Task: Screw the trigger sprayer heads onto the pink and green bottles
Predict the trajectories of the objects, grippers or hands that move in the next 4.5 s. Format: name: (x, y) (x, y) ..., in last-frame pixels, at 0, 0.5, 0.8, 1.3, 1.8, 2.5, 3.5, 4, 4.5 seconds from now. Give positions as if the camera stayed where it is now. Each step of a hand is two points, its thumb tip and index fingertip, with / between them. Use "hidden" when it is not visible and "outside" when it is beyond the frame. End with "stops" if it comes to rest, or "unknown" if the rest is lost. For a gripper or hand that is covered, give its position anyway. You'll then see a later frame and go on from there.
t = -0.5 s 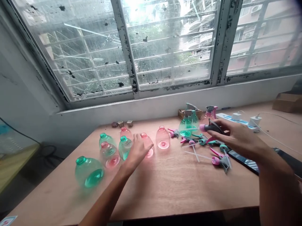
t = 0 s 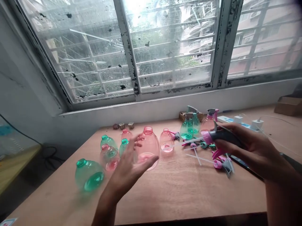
translucent pink bottle: (148, 149) (145, 153) (142, 156) (153, 165) (149, 158) (145, 164) (155, 156) (152, 156) (156, 159)
pink and grey trigger sprayer: (217, 137) (232, 131) (232, 133) (202, 154) (197, 155) (190, 164) (204, 154) (204, 156) (207, 154)
left hand: (154, 156)/(143, 139) (149, 162)/(144, 138) (147, 169)/(139, 139) (162, 189)/(142, 150) (157, 192)/(124, 132) (130, 168)/(131, 140) (147, 168)/(128, 133) (145, 173)/(122, 136) (150, 173)/(126, 136)
right hand: (216, 145)/(213, 136) (227, 138)/(227, 129) (225, 138)/(226, 129) (189, 166)/(186, 148) (179, 165)/(180, 150) (174, 170)/(173, 157) (184, 165)/(184, 151) (184, 167)/(184, 151) (186, 166)/(186, 151)

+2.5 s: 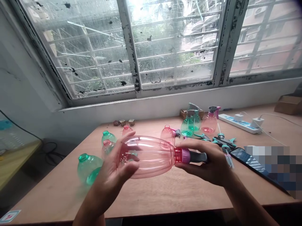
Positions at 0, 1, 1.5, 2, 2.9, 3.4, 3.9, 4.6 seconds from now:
translucent pink bottle: (149, 157) (158, 150) (156, 149) (159, 152) (157, 155) (158, 153) (164, 152) (162, 153)
pink and grey trigger sprayer: (193, 157) (207, 147) (208, 149) (211, 148) (209, 152) (212, 151) (219, 148) (216, 149)
left hand: (134, 160)/(133, 133) (150, 162)/(132, 127) (148, 166)/(126, 128) (153, 166)/(130, 129) (158, 182)/(135, 129) (158, 182)/(137, 129) (160, 178)/(131, 129) (163, 189)/(134, 130)
right hand: (177, 163)/(177, 150) (186, 158)/(187, 144) (187, 161)/(188, 145) (189, 159)/(189, 144) (188, 163)/(190, 146) (189, 162)/(193, 146) (194, 160)/(198, 143) (193, 162)/(196, 145)

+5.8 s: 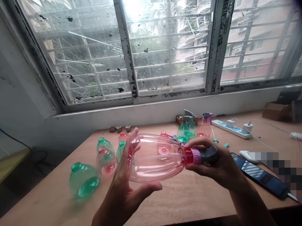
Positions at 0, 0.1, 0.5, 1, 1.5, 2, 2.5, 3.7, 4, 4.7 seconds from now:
left hand: (157, 181)/(134, 138) (157, 177)/(138, 138) (154, 181)/(129, 137) (147, 176)/(125, 143) (153, 181)/(129, 138) (147, 189)/(137, 140) (148, 186)/(124, 139) (145, 175)/(126, 140) (150, 180)/(125, 138) (154, 190)/(130, 138)

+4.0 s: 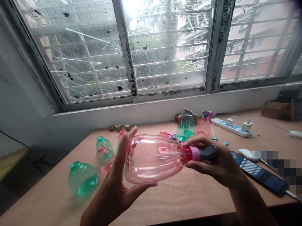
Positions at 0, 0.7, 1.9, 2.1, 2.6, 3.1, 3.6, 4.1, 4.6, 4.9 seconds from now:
pink and grey trigger sprayer: (204, 153) (204, 154) (204, 149) (206, 151) (207, 151) (210, 150) (209, 150) (208, 150) (204, 151) (205, 151)
left hand: (149, 179)/(124, 137) (154, 189)/(128, 136) (152, 178)/(124, 136) (153, 187)/(127, 137) (153, 185)/(128, 137) (149, 182)/(128, 139) (148, 181)/(124, 141) (143, 173)/(125, 139) (145, 175)/(126, 137) (150, 188)/(125, 138)
right hand: (184, 166)/(185, 150) (185, 166)/(186, 149) (185, 159)/(186, 145) (186, 162)/(188, 146) (186, 162)/(188, 145) (189, 162)/(190, 147) (190, 161)/(189, 147) (188, 162)/(189, 147) (185, 163)/(186, 147) (185, 163)/(186, 147)

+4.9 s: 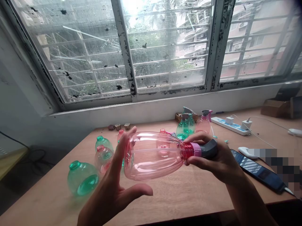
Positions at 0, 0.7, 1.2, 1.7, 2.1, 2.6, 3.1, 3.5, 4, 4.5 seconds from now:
translucent pink bottle: (154, 155) (155, 155) (155, 155) (156, 156) (156, 157) (154, 159) (156, 156) (159, 154) (157, 151) (159, 147)
left hand: (150, 187)/(124, 137) (149, 182)/(126, 135) (148, 185)/(121, 139) (144, 176)/(125, 137) (143, 175)/(126, 137) (146, 179)/(130, 138) (150, 184)/(128, 136) (143, 173)/(127, 142) (144, 171)/(133, 137) (138, 167)/(134, 148)
right hand: (185, 162)/(186, 146) (186, 158)/(186, 143) (186, 158)/(186, 143) (187, 159)/(187, 145) (186, 159)/(186, 146) (185, 164)/(186, 150) (186, 161)/(185, 147) (189, 154)/(185, 146) (189, 153)/(186, 145) (188, 152)/(182, 138)

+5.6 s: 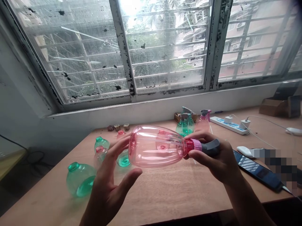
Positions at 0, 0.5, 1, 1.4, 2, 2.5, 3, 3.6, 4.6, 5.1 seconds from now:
translucent pink bottle: (157, 146) (161, 144) (160, 145) (156, 144) (155, 147) (156, 150) (152, 161) (145, 160) (148, 175) (143, 187)
pink and grey trigger sprayer: (205, 147) (207, 143) (203, 141) (200, 145) (200, 147) (202, 147) (195, 150) (194, 160) (197, 170) (189, 164)
left hand: (137, 165)/(130, 139) (139, 168)/(134, 146) (139, 166)/(136, 146) (139, 163)/(132, 138) (138, 165)/(131, 140) (136, 182)/(129, 141) (137, 185)/(125, 144) (125, 185)/(131, 144) (113, 167)/(127, 150) (129, 190)/(122, 173)
right hand: (186, 153)/(187, 144) (191, 147)/(189, 141) (191, 143)/(187, 142) (184, 153)/(184, 145) (184, 155)/(184, 148) (187, 154)/(185, 146) (181, 161)/(179, 153) (175, 178)/(177, 154) (228, 203)/(179, 161) (205, 150)/(177, 158)

